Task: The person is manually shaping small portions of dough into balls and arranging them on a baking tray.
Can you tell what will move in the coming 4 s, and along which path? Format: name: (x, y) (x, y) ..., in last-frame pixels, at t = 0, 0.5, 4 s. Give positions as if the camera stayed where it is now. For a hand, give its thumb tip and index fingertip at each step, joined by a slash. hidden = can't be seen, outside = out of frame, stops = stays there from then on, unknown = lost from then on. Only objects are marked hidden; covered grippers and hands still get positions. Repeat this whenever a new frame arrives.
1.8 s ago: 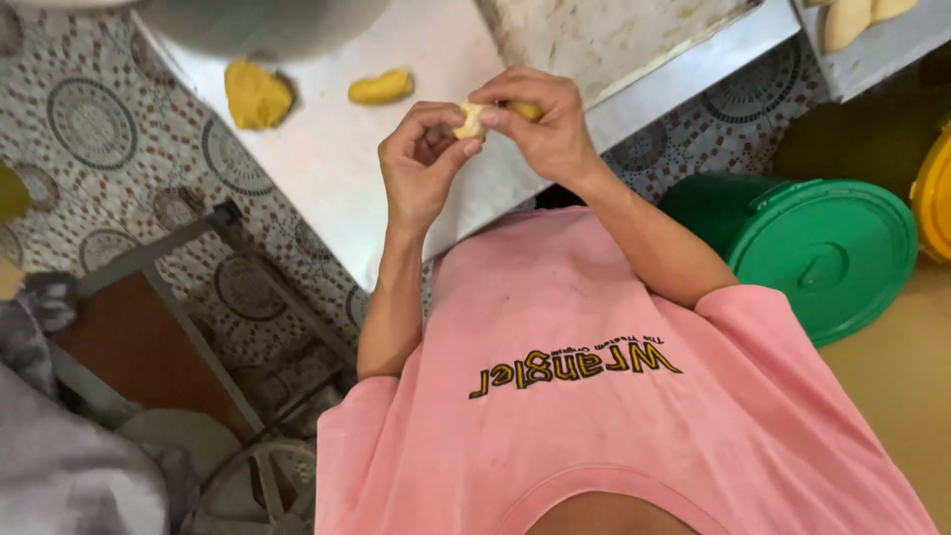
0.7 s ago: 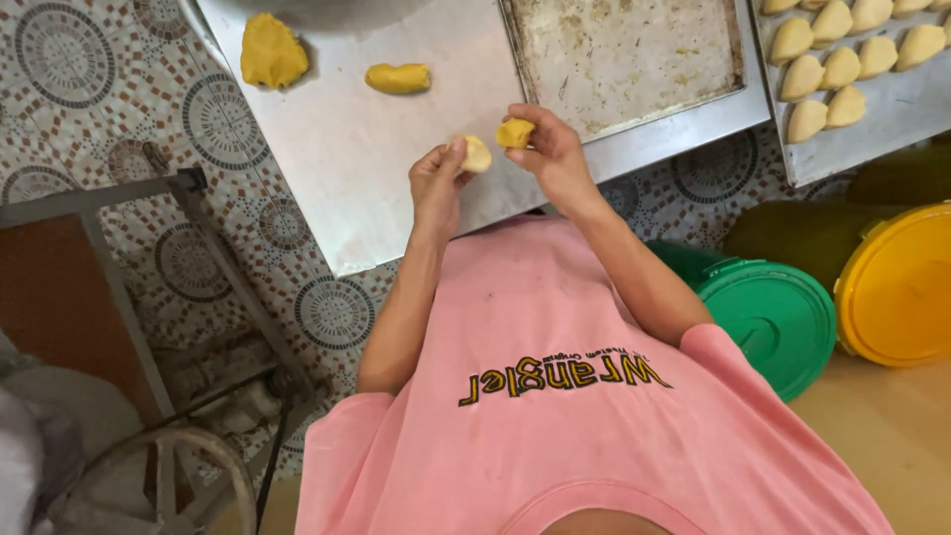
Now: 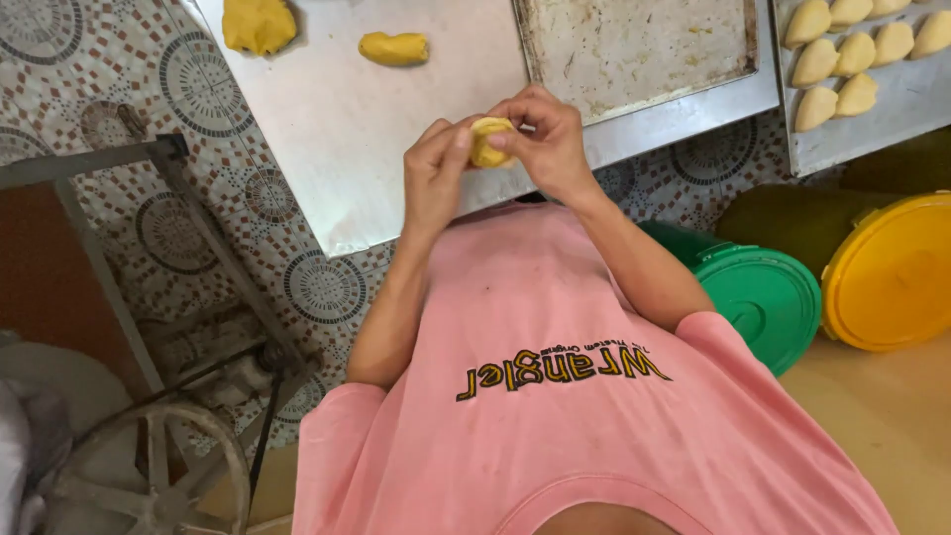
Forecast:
small yellow dough log: (394, 48) (394, 48) (475, 76)
yellow filling ball: (490, 147) (490, 125) hidden
left hand: (483, 140)/(485, 119) (507, 132)/(483, 92) (521, 59)/(496, 29)
right hand: (488, 136)/(492, 119) (503, 118)/(505, 105) (889, 77)/(912, 64)

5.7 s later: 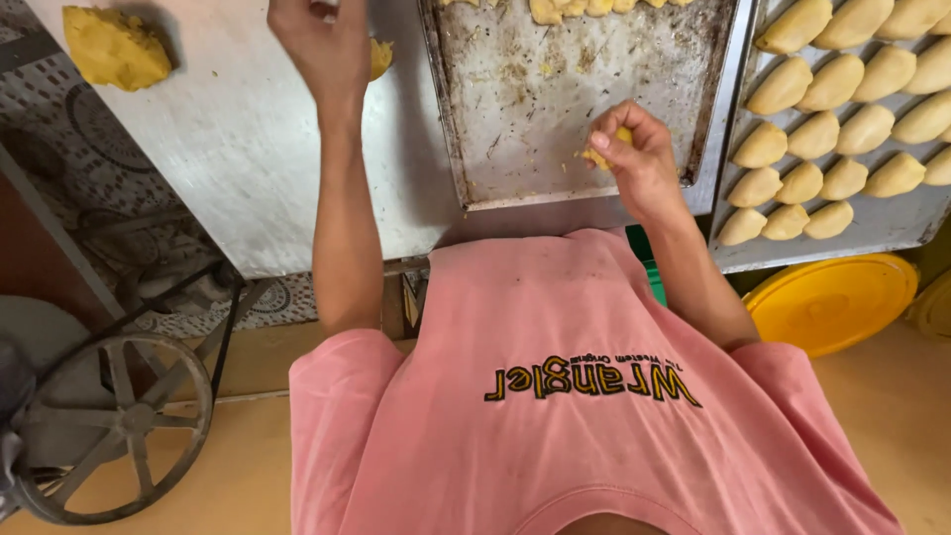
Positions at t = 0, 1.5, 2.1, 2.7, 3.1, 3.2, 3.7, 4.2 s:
yellow filling ball: (609, 146) hidden hidden (495, 221) (355, 314) (318, 339) (408, 276) (353, 308)
pale dough piece: hidden outside outside (393, 122) (293, 336) (297, 325) (364, 277) (334, 297)
left hand: outside (486, 97)/(519, 71) (478, 50)/(501, 15) (385, 110)/(380, 98) (279, 295)/(319, 277) (295, 298)/(319, 279) (365, 263)/(371, 261) (343, 301)/(345, 280)
right hand: (592, 133)/(605, 133) (506, 139)/(519, 77) (517, 122)/(536, 26) (448, 224)/(465, 181) (312, 321)/(306, 322) (297, 348)/(294, 333) (374, 282)/(382, 255) (342, 297)/(338, 277)

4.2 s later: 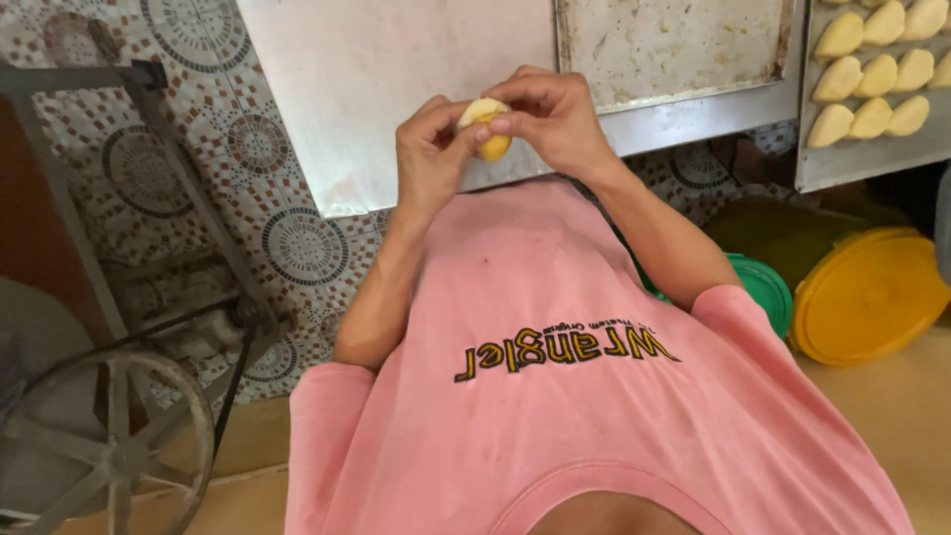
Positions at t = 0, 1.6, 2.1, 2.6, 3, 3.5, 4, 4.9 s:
small yellow dough log: outside outside outside outside outside outside outside (421, 3)
pale dough piece: (483, 114) (468, 111) (460, 106) (453, 101) (422, 104) (486, 139) hidden hidden
left hand: (490, 123)/(486, 112) (488, 121)/(439, 75) (421, 137)/(368, 83) (419, 144)/(414, 85) (433, 181)/(444, 170) (451, 17)/outside (516, 7)/outside unknown
right hand: (487, 121)/(484, 99) (501, 127)/(508, 78) unknown

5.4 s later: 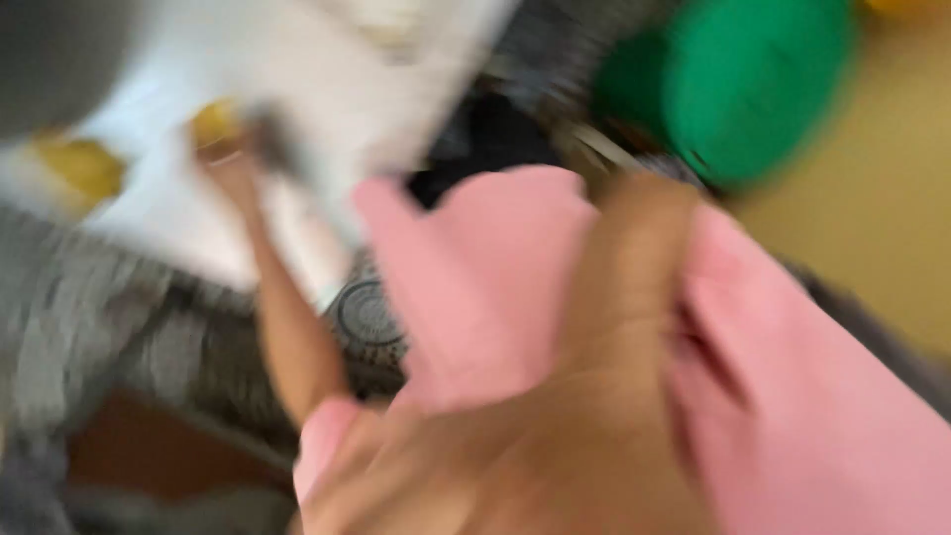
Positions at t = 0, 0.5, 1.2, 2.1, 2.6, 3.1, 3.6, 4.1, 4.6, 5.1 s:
small yellow dough log: (215, 123) (288, 127) (370, 77) (268, 80) stops
yellow filling ball: hidden hidden (426, 26) outside outside outside outside (355, 58) (306, 162) (323, 133)
pale dough piece: hidden hidden hidden hidden hidden hidden hidden (305, 72) (290, 154) (303, 117)
left hand: (229, 105)/(203, 99) (308, 140)/(263, 123) (384, 79)/(352, 67) outside outside outside outside (317, 71)/(325, 77) (318, 169)/(304, 145) (312, 145)/(279, 114)

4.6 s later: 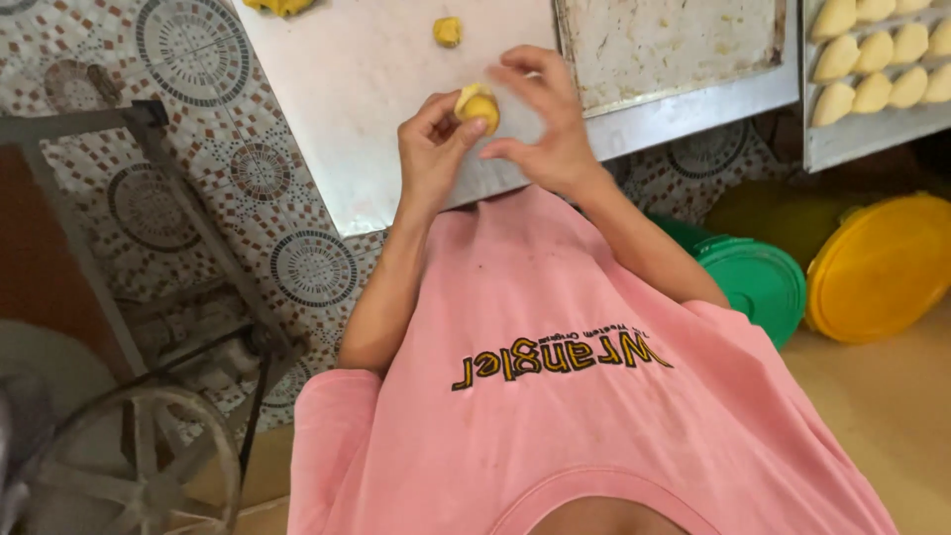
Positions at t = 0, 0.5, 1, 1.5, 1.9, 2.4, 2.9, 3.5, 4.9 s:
small yellow dough log: (447, 31) (447, 31) (447, 31) (447, 31) (447, 31) (447, 31) (447, 31) (447, 31) (468, 143)
yellow filling ball: (478, 111) (533, 102) (532, 88) (582, 144) hidden hidden hidden hidden hidden
pale dough piece: (473, 98) (528, 81) (524, 80) (584, 146) (522, 90) (524, 105) (525, 117) hidden hidden
left hand: (488, 123)/(483, 99) (523, 104)/(513, 67) (543, 59)/(550, 40) (616, 159)/(619, 45) (545, 128)/(494, 79) (469, 142)/(427, 89) (495, 137)/(488, 72) (463, 181)/(472, 174) (462, 154)/(446, 138)
right hand: (489, 140)/(497, 71) (524, 95)/(533, 67) (537, 119)/(547, 64) (591, 133)/(599, 120) (554, 140)/(563, 73) (470, 90)/(489, 33) (523, 73)/(526, 68) (483, 76)/(509, 22) (917, 67)/(884, 40)

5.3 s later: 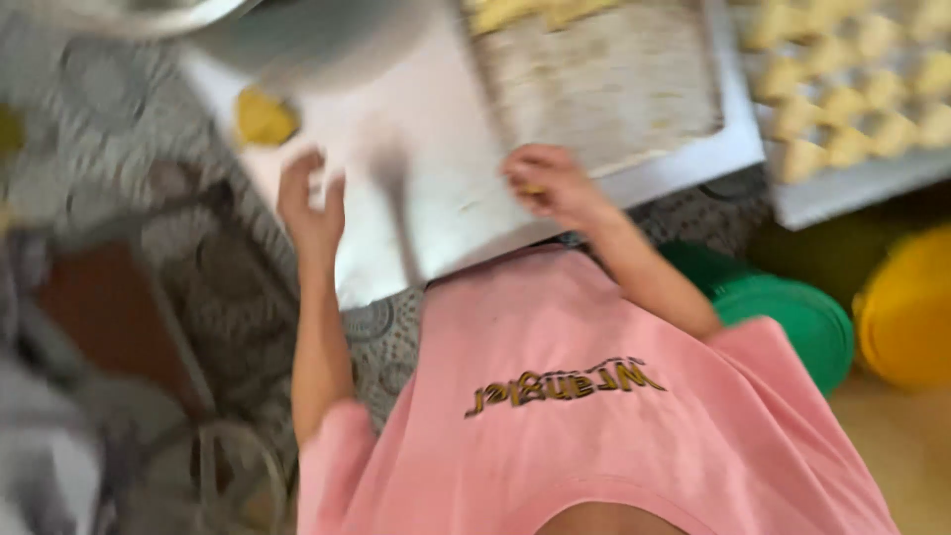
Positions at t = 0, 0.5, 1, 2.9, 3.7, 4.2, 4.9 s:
large yellow dough lump: (263, 117) (280, 118) (324, 136) hidden (385, 190) (362, 183) (367, 133)
small yellow dough log: (529, 189) (531, 244) hidden (684, 127) (490, 206) hidden hidden
yellow filling ball: hidden hidden hidden hidden hidden (454, 149) (595, 119)
left hand: (339, 178)/(320, 158) (305, 115)/(287, 97) (338, 120)/(326, 113) unknown
right hand: (510, 172)/(509, 177) (516, 238)/(522, 237) unknown

